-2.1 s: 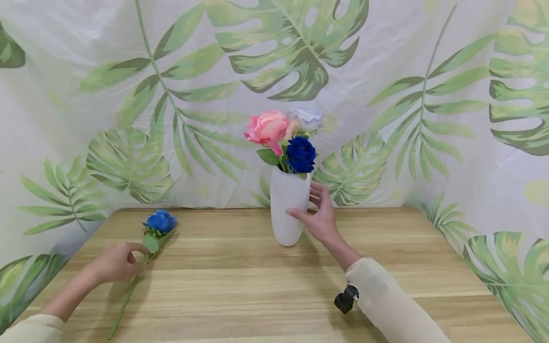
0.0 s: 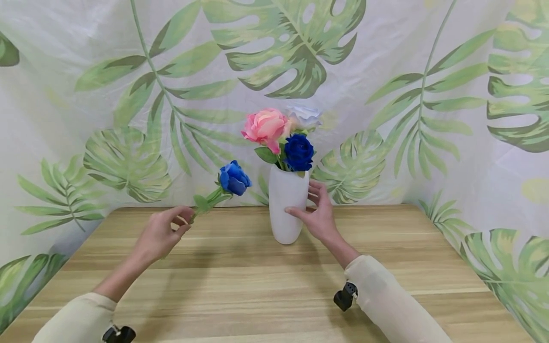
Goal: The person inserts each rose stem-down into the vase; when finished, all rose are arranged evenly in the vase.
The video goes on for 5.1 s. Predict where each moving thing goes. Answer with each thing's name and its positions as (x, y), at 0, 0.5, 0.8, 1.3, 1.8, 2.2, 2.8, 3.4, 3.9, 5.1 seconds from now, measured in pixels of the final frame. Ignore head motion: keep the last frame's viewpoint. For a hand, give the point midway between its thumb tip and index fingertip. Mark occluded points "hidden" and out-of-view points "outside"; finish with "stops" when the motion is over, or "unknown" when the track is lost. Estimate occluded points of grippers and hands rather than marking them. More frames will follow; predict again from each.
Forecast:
bright blue rose with green stem: (232, 180) (212, 168) (177, 155) (177, 134) (160, 130) (142, 126) (136, 128) (132, 135) (151, 124) (154, 105)
left hand: (184, 220) (189, 213) (188, 205) (192, 198) (193, 193) (189, 184) (195, 174) (201, 165) (219, 155) (230, 140)

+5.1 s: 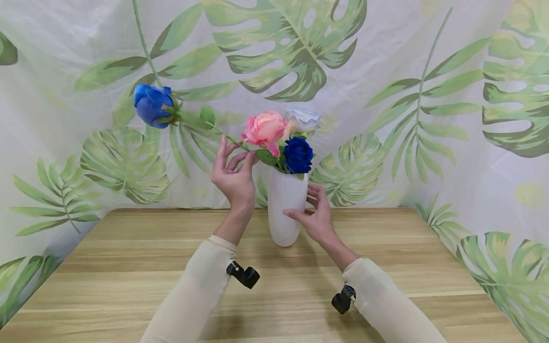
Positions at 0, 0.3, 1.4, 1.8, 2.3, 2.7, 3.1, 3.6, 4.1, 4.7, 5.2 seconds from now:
bright blue rose with green stem: (155, 107) (170, 97) (220, 99) (202, 111) (212, 109) (231, 118) (229, 119) (241, 115) (252, 126) (248, 125) (244, 121)
left hand: (230, 142) (238, 143) (262, 156) (252, 152) (253, 148) (263, 155) (260, 154) (263, 153) (269, 160) (263, 159) (257, 145)

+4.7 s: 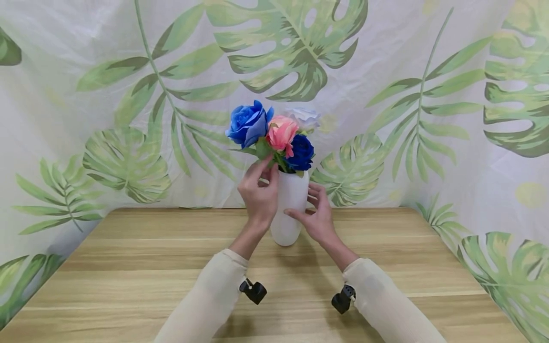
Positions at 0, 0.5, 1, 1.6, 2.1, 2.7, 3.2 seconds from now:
bright blue rose with green stem: (249, 125) (246, 120) (250, 118) (256, 113) (269, 121) (278, 129) (279, 130)
left hand: (264, 158) (258, 145) (261, 144) (268, 144) (275, 152) (280, 159) (281, 161)

